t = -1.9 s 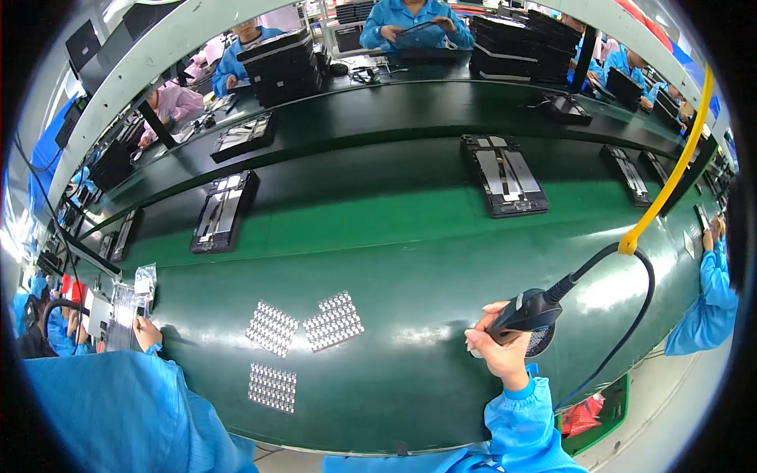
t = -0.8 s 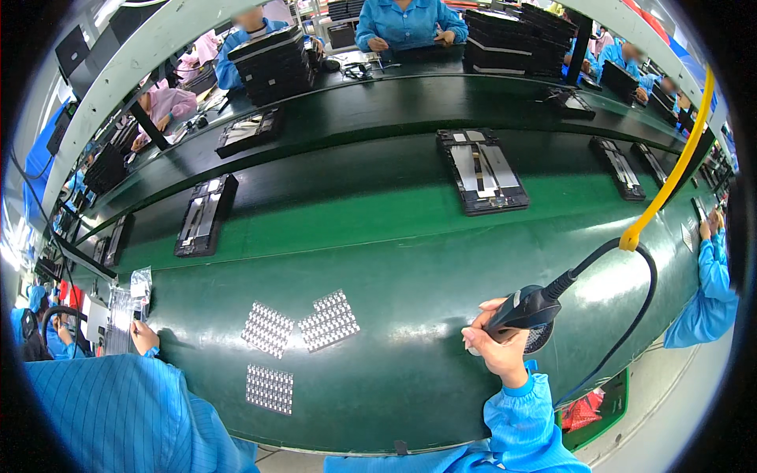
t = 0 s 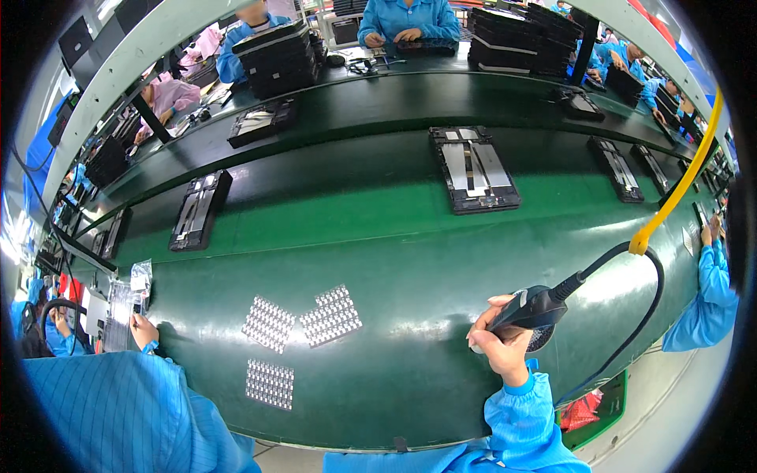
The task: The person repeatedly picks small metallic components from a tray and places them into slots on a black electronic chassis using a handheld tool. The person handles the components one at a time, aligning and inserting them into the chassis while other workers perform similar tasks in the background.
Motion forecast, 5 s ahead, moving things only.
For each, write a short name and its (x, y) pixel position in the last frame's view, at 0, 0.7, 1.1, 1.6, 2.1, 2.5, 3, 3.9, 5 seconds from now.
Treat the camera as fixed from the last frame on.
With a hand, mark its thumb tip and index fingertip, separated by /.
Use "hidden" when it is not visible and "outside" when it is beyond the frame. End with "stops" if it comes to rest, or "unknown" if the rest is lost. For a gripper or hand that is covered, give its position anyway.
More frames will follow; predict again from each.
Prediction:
black electric screwdriver: (526, 311) (520, 314) (485, 319) (480, 308) (511, 295) (610, 287) (581, 269) (571, 267) (467, 287)
black tablet chassis: (474, 169) (474, 169) (474, 169) (453, 158) (447, 238) (439, 346) (442, 334) (438, 341) (438, 341)
left hand: (139, 324)/(138, 318) (92, 309)/(76, 284) (415, 228)/(429, 222) (422, 199)/(432, 176) (403, 295)/(419, 263) (412, 426)/(418, 401) (428, 417)/(439, 408) (373, 369)/(373, 360) (404, 323)/(401, 321)
right hand: (471, 333)/(493, 298) (470, 327)/(484, 298) (463, 330)/(478, 302) (467, 325)/(483, 294) (495, 318)/(508, 286) (564, 292)/(582, 273) (539, 276)/(555, 261) (530, 275)/(545, 268) (396, 313)/(412, 277)

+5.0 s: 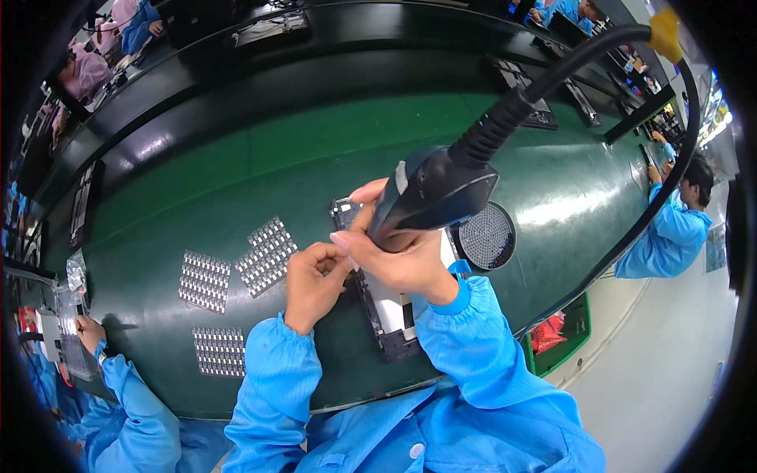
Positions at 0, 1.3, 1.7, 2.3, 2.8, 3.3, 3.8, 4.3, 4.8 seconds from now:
black electric screwdriver: (423, 199) (402, 213) (565, 190) (535, 175) (527, 175) (503, 188) (437, 181) (407, 174) (393, 206)
left hand: (352, 258)/(349, 257) (352, 255)/(349, 260) (258, 255)/(241, 239) (255, 252)/(248, 245) (319, 286)/(315, 290) (343, 297)/(339, 292) (310, 279)/(305, 274) (281, 271)/(279, 267) (283, 277)/(290, 268)
right hand: (343, 241)/(356, 194) (332, 247)/(347, 220) (503, 197)/(521, 170) (496, 180)/(511, 174) (490, 180)/(505, 171) (405, 213)/(432, 180) (354, 215)/(368, 190) (327, 219)/(340, 188) (323, 233)/(332, 208)

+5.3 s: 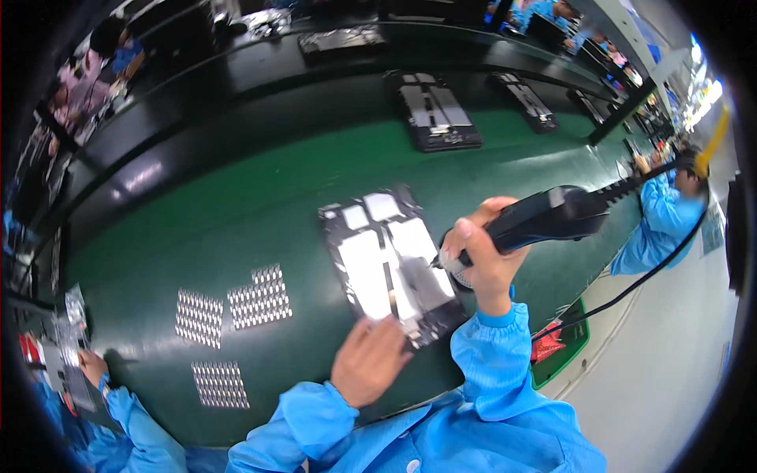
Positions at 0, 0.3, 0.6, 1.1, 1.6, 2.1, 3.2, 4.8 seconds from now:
black electric screwdriver: (538, 220) (474, 240) (428, 260) (412, 257) (455, 216) (543, 187) (535, 194) (434, 212)
black tablet chassis: (390, 270) (307, 142) (308, 135) stops
black tablet chassis: (433, 110) (433, 110) (433, 110) (430, 109) (407, 164) (395, 291) (394, 305) (394, 305)
left hand: (400, 353)/(400, 329) (309, 213)/(304, 189) (378, 209)/(374, 182) (378, 143)/(394, 113) (342, 230)/(352, 195) (387, 388)/(380, 365) (352, 342)/(353, 331) (351, 293)/(346, 280)
right hand: (458, 225)/(483, 201) (420, 257)/(435, 235) (402, 279)/(414, 256) (416, 284)/(414, 261) (449, 244)/(455, 214) (496, 193)/(510, 184) (481, 200)/(495, 186) (354, 255)/(368, 216)

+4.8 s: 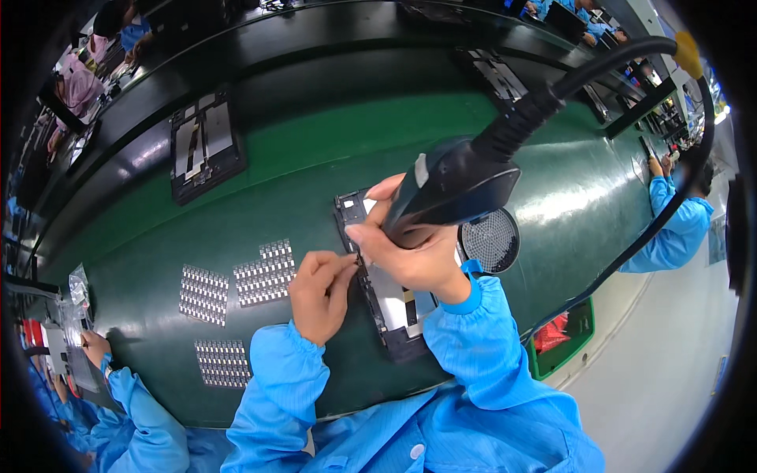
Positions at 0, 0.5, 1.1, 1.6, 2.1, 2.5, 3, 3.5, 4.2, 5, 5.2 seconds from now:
black electric screwdriver: (447, 189) (433, 218) (443, 207) (438, 206) (447, 203) (440, 182) (414, 184) (392, 224) (572, 186) (532, 176) (532, 178)
left hand: (358, 272)/(353, 259) (359, 283)/(355, 277) (356, 285)/(346, 269) (363, 281)/(356, 271) (364, 281)/(355, 277) (351, 254)/(345, 252) (353, 255)/(347, 257) (349, 251)/(348, 248) (262, 271)/(250, 259) (257, 268)/(252, 264) (285, 279)/(279, 271)
right hand: (360, 232)/(376, 191) (339, 257)/(355, 215) (347, 252)/(353, 221) (345, 248)/(359, 205) (348, 244)/(368, 204) (349, 228)/(362, 189) (337, 230)/(348, 197) (327, 245)/(338, 217) (513, 189)/(528, 177) (489, 184)/(505, 176) (490, 184)/(506, 175)

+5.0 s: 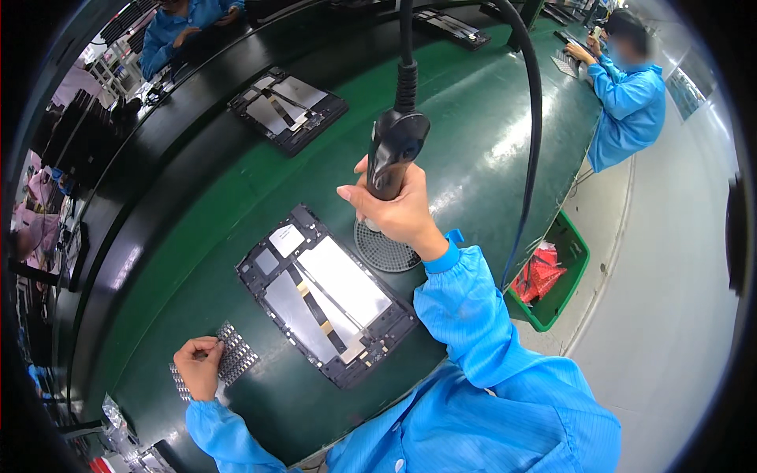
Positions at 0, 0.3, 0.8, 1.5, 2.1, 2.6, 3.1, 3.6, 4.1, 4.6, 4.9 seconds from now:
black electric screwdriver: (393, 155) (393, 157) (323, 198) (233, 233) (237, 244) (236, 249) (236, 279) (237, 284) (238, 240) (241, 242) (246, 257)
left hand: (219, 345)/(213, 344) (238, 348)/(231, 343) (255, 331)/(252, 324) (252, 338)/(251, 329) (246, 339)/(241, 327) (251, 340)/(250, 330) (279, 335)/(272, 326) (278, 334)/(272, 327) (263, 336)/(261, 327) (261, 337)/(256, 326) (254, 336)/(251, 330)
right hand: (344, 193)/(361, 173) (346, 192)/(361, 171) (262, 265)/(265, 227) (211, 296)/(202, 264) (216, 301)/(207, 274) (216, 307)/(208, 280) (214, 334)/(199, 306) (214, 339)/(199, 311) (217, 300)/(207, 272) (219, 302)/(211, 275) (223, 313)/(211, 282)

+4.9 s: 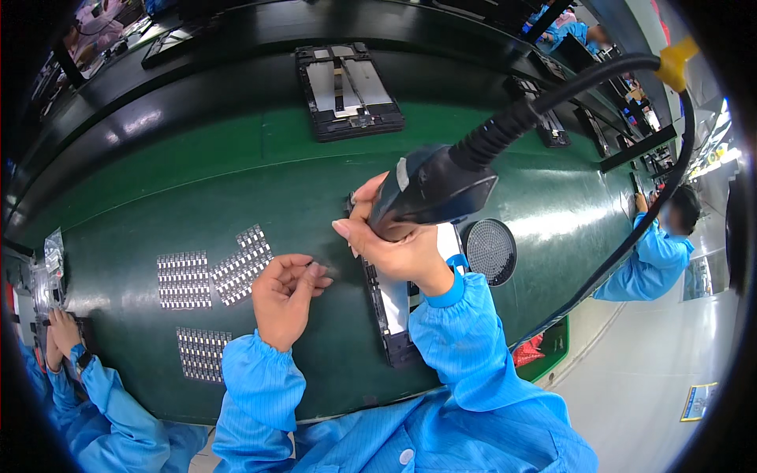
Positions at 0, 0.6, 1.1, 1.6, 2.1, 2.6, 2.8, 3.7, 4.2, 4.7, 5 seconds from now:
black electric screwdriver: (426, 193) (422, 184) (487, 241) (448, 290) (413, 281) (463, 256) (468, 246) (588, 224) (557, 206) (551, 206) (550, 201)
black tablet chassis: (401, 286) (401, 286) (421, 264) (462, 185) (463, 96) (456, 97) stops
black tablet chassis: (348, 91) (348, 91) (348, 91) (348, 91) (348, 91) (348, 91) (296, 83) (465, 260) (486, 270) stops
left hand: (312, 268)/(309, 260) (299, 269)/(309, 262) (377, 359)/(383, 331) (341, 236)/(360, 205) (371, 129)/(368, 107) (300, 142)/(311, 110) (248, 155)/(259, 116) (347, 333)/(360, 305) (388, 295)/(389, 268) (391, 296)/(398, 289) (381, 295)/(390, 294)
right hand: (339, 228)/(358, 189) (441, 220)/(378, 164) (484, 291)/(464, 247) (479, 321)/(421, 313) (446, 302)/(396, 306) (441, 304)/(430, 266) (421, 294)/(432, 258) (548, 220)/(556, 211) (519, 206)/(530, 197) (512, 206)/(525, 202) (508, 205)/(520, 197)

